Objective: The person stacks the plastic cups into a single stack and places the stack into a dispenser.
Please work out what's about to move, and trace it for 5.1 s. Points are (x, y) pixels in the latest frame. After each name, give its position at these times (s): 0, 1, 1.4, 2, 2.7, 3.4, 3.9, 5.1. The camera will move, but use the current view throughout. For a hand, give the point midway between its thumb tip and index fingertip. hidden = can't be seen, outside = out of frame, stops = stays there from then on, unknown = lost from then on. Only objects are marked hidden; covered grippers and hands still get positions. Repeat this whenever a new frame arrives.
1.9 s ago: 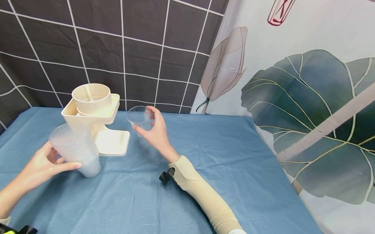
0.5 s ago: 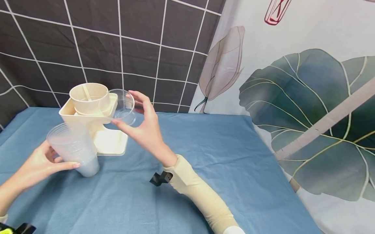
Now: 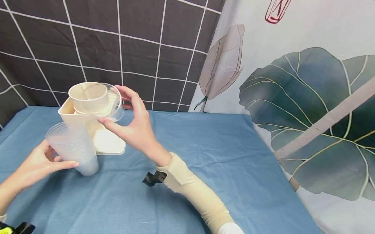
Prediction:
single clear plastic cup: (106, 104) (70, 110) (68, 116) (64, 124) (65, 131) (67, 139) hidden hidden
right hand: (110, 103) (80, 112) (76, 116) (69, 118) (71, 122) (73, 129) (75, 132) (86, 150)

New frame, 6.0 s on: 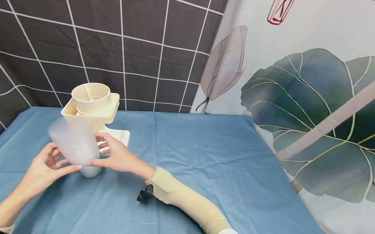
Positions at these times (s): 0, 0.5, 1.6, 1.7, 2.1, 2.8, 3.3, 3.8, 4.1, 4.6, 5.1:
stack of clear plastic cups: (77, 146) (73, 133) (71, 66) (69, 58) (73, 47) (79, 53) (83, 64) (85, 68) (86, 74) (87, 79) (86, 79)
left hand: (76, 157) (73, 149) (64, 86) (64, 78) (67, 64) (75, 70) (80, 79) (81, 81) (82, 84) (83, 88) (78, 91)
right hand: (90, 150) (88, 141) (92, 82) (92, 75) (93, 59) (97, 62) (99, 72) (100, 78) (102, 83) (104, 90) (102, 74)

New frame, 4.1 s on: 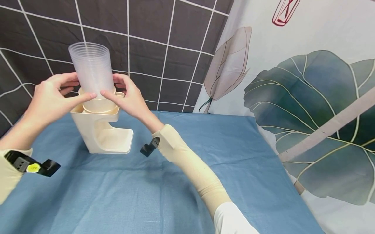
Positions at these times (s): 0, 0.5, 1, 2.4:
stack of clear plastic cups: (93, 73) (94, 78) (93, 78) (93, 85)
left hand: (89, 83) (90, 87) (85, 89) (80, 102)
right hand: (108, 82) (110, 89) (109, 73) (73, 64)

